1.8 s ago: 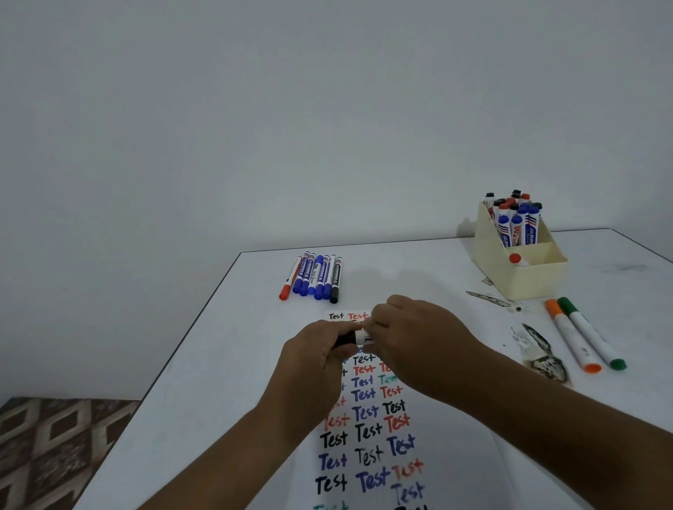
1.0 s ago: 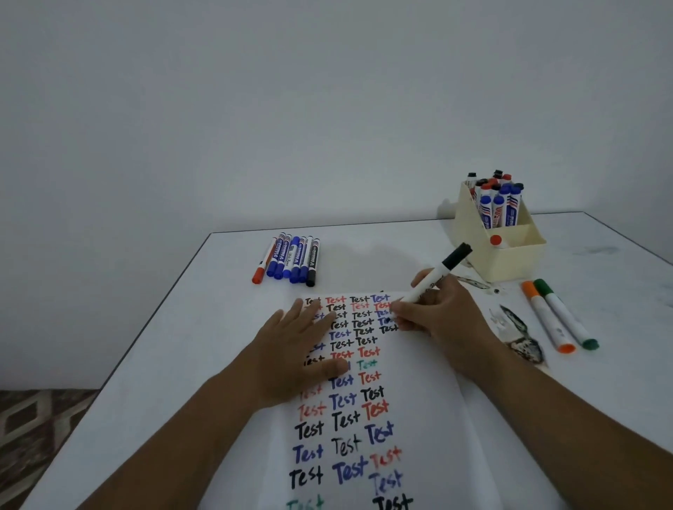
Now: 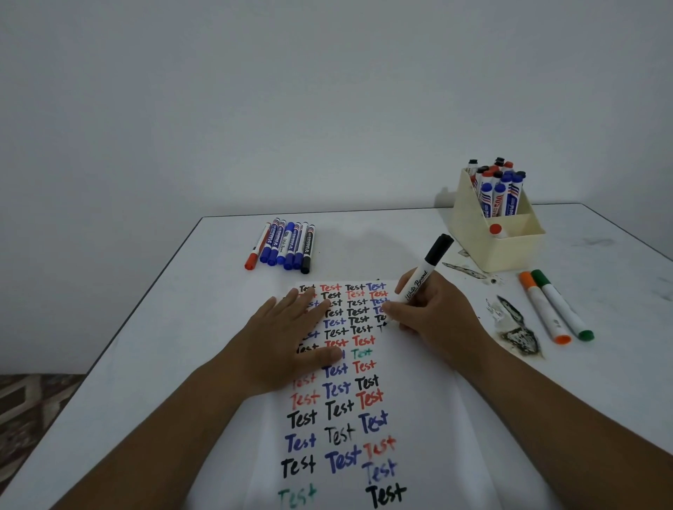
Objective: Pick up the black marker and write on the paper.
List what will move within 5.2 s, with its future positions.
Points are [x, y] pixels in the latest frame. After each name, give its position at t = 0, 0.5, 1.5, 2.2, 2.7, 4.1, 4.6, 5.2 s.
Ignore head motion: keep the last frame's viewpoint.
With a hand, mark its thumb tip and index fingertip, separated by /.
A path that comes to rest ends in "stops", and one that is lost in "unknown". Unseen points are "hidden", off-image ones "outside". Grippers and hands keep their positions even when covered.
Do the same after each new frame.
black marker with white barrel: [417, 280] [418, 279] [423, 272] [322, 308] [330, 249] [327, 308] [511, 159] [552, 160]
left hand: [339, 350]/[327, 295] [339, 350]/[328, 295] [339, 347]/[321, 288] [326, 317]/[323, 292] [291, 294]/[283, 254] [315, 318]/[314, 314] [338, 333]/[309, 283] [336, 330]/[314, 289]
right hand: [383, 304]/[399, 293] [387, 306]/[403, 294] [389, 291]/[406, 288] [350, 312]/[359, 295] [347, 264]/[354, 245] [316, 319]/[332, 303] [497, 157]/[523, 119] [557, 147]/[554, 136]

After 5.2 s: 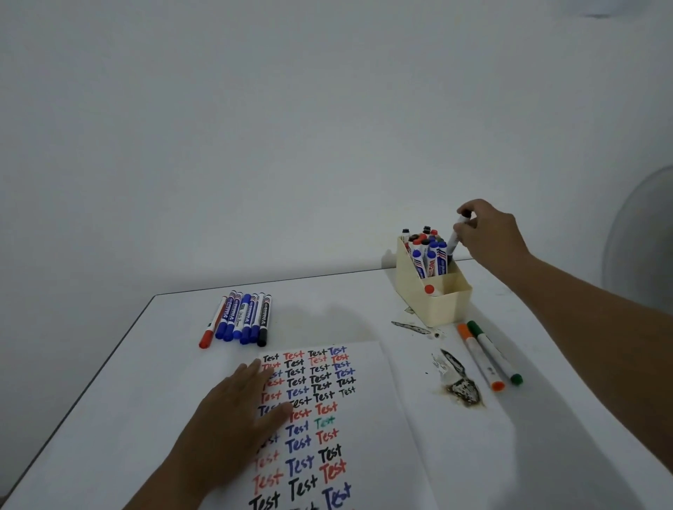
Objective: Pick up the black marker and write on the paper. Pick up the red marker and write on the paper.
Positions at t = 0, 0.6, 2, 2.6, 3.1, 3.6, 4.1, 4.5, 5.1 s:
black marker with white barrel: [456, 236] [450, 254] stops
red marker: [213, 323] [213, 323] [196, 327] [304, 316] [307, 324] [300, 333] [296, 361] [298, 364] [390, 328]
left hand: [293, 405]/[270, 363] [291, 403]/[271, 362] [176, 343]/[181, 344] [276, 346]/[289, 344] [289, 347]/[292, 340] [258, 359]/[259, 322] [270, 373]/[279, 331] [284, 371]/[287, 335] [292, 415]/[280, 365]
right hand: [464, 221]/[461, 212] [448, 258]/[442, 249] [294, 393]/[294, 352] [299, 315]/[293, 309] [303, 317]/[297, 316] [308, 341]/[307, 329] [324, 377]/[307, 350] [316, 377]/[311, 359] [351, 356]/[372, 338]

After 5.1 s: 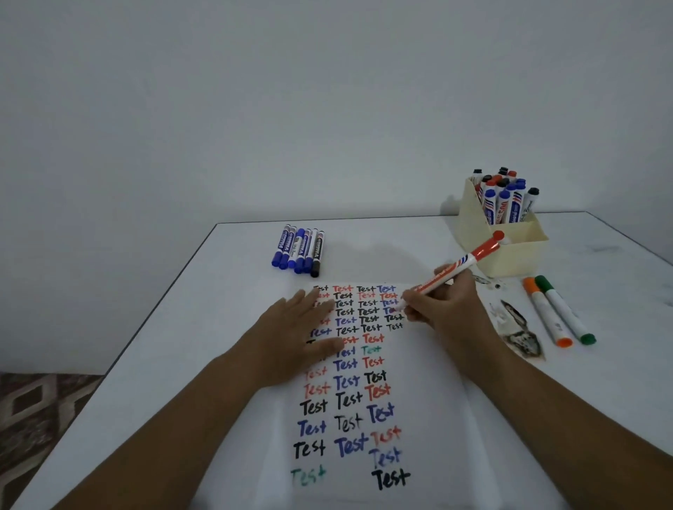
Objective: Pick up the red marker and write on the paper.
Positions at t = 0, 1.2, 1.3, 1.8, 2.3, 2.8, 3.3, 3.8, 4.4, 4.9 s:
red marker: [449, 272] [427, 279] [426, 279] [428, 277] [430, 277] [367, 299] [353, 319] [370, 305] [403, 301] [384, 323]
left hand: [343, 340]/[333, 296] [342, 341]/[332, 299] [342, 342]/[332, 299] [342, 342]/[333, 299] [343, 342]/[333, 299] [335, 325]/[305, 260] [339, 328]/[334, 304] [335, 322]/[324, 277] [317, 313]/[326, 293] [320, 319]/[331, 308]
right hand: [406, 294]/[430, 279] [396, 308]/[410, 292] [396, 311]/[409, 294] [401, 308]/[413, 293] [404, 307]/[415, 292] [384, 316]/[390, 294] [373, 327]/[380, 306] [390, 312]/[396, 300] [408, 303]/[401, 293] [383, 331]/[382, 321]

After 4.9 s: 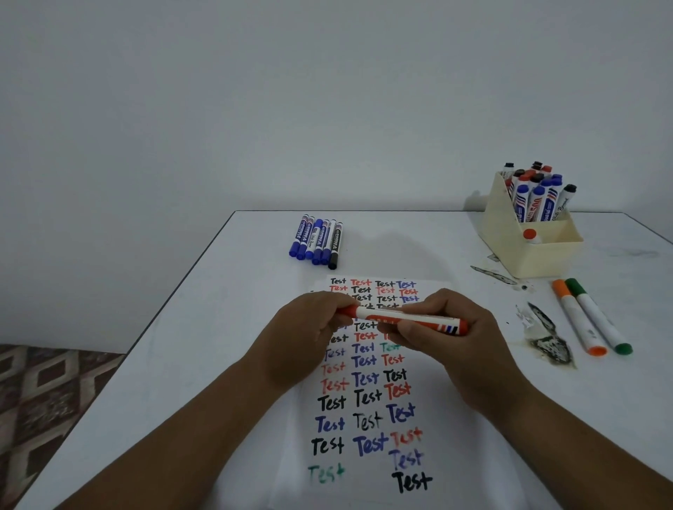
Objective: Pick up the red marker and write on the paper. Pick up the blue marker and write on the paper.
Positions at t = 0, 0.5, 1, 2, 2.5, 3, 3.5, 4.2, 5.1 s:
red marker: [405, 319] [406, 306] [559, 177] [533, 211] stops
blue marker: [300, 236] [300, 236] [300, 236] [300, 236] [303, 233] [277, 235] [292, 216] [419, 276] [398, 284]
left hand: [339, 310]/[350, 300] [367, 321]/[363, 288] [362, 325]/[344, 286] [356, 298]/[344, 284] [313, 245]/[306, 238] [282, 236]/[271, 243] [276, 237]/[287, 229] [395, 287]/[407, 278] [370, 287]/[381, 262]
right hand: [405, 327]/[405, 316] [403, 313]/[406, 292] [566, 166]/[600, 121] [419, 277]/[414, 224] [374, 322]/[380, 282] [375, 319]/[379, 282] [374, 318]/[381, 279] [416, 277]/[405, 271] [409, 293]/[411, 279]

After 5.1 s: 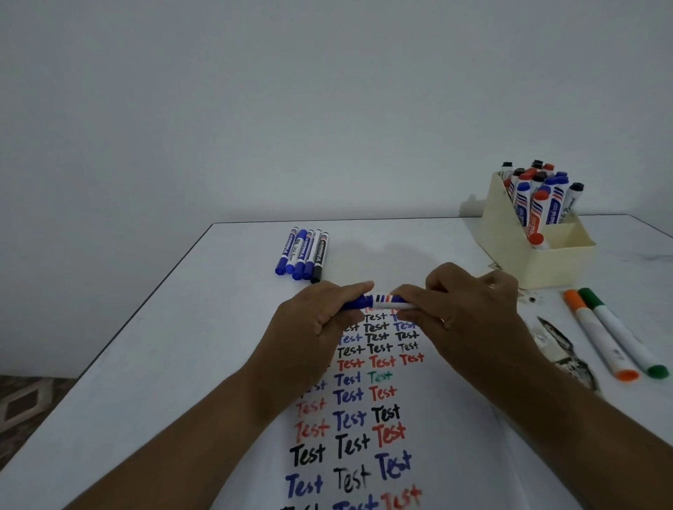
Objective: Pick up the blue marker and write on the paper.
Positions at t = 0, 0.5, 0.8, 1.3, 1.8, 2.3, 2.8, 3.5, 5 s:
blue marker: [388, 301] [382, 299] [380, 305] [381, 319] [380, 323] [453, 267] [429, 295] [426, 295] [437, 291]
left hand: [353, 306]/[366, 275] [359, 307]/[360, 278] [356, 310]/[362, 285] [357, 319]/[366, 302] [364, 322]/[369, 312] [382, 369]/[367, 283] [377, 384]/[373, 311] stops
right hand: [400, 312]/[402, 295] [401, 310]/[401, 295] [396, 325]/[401, 302] [400, 347]/[401, 309] [401, 352]/[400, 318] [426, 269]/[428, 276] [392, 321]/[414, 295] [387, 322]/[409, 297] [406, 318]/[421, 300]

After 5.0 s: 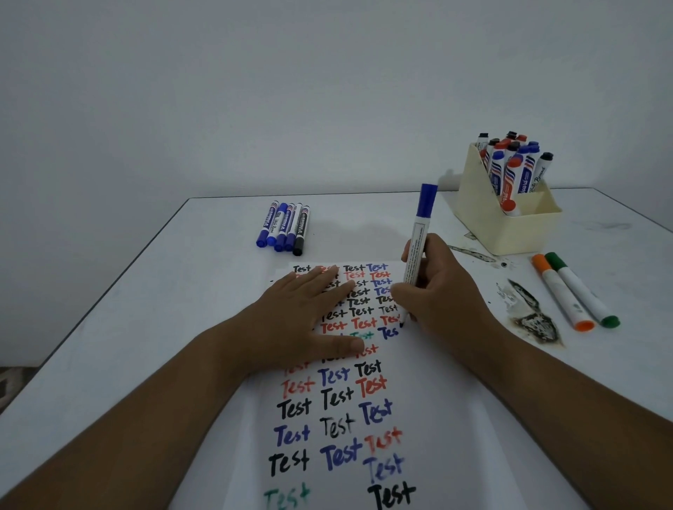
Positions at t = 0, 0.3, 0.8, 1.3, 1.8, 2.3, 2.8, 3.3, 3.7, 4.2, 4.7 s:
blue marker: [416, 249] [411, 251] [386, 253] [364, 277] [410, 226] [422, 242] [390, 268] [391, 275] [416, 235] [580, 144] [527, 179]
left hand: [360, 344]/[357, 278] [360, 343]/[355, 278] [354, 281]/[309, 200] [347, 275]/[346, 262] [327, 267]/[322, 226] [325, 269]/[340, 250] [333, 274]/[349, 269] [339, 275]/[344, 271] [371, 307]/[346, 232] [360, 305]/[339, 265] [358, 302]/[341, 264]
right hand: [387, 281]/[401, 262] [385, 283]/[398, 264] [383, 280]/[384, 240] [377, 295]/[391, 268] [400, 250]/[408, 239] [403, 255]/[398, 240] [375, 281]/[377, 261] [372, 291]/[374, 269] [402, 239]/[418, 202] [584, 134]/[609, 97] [521, 173]/[544, 157]

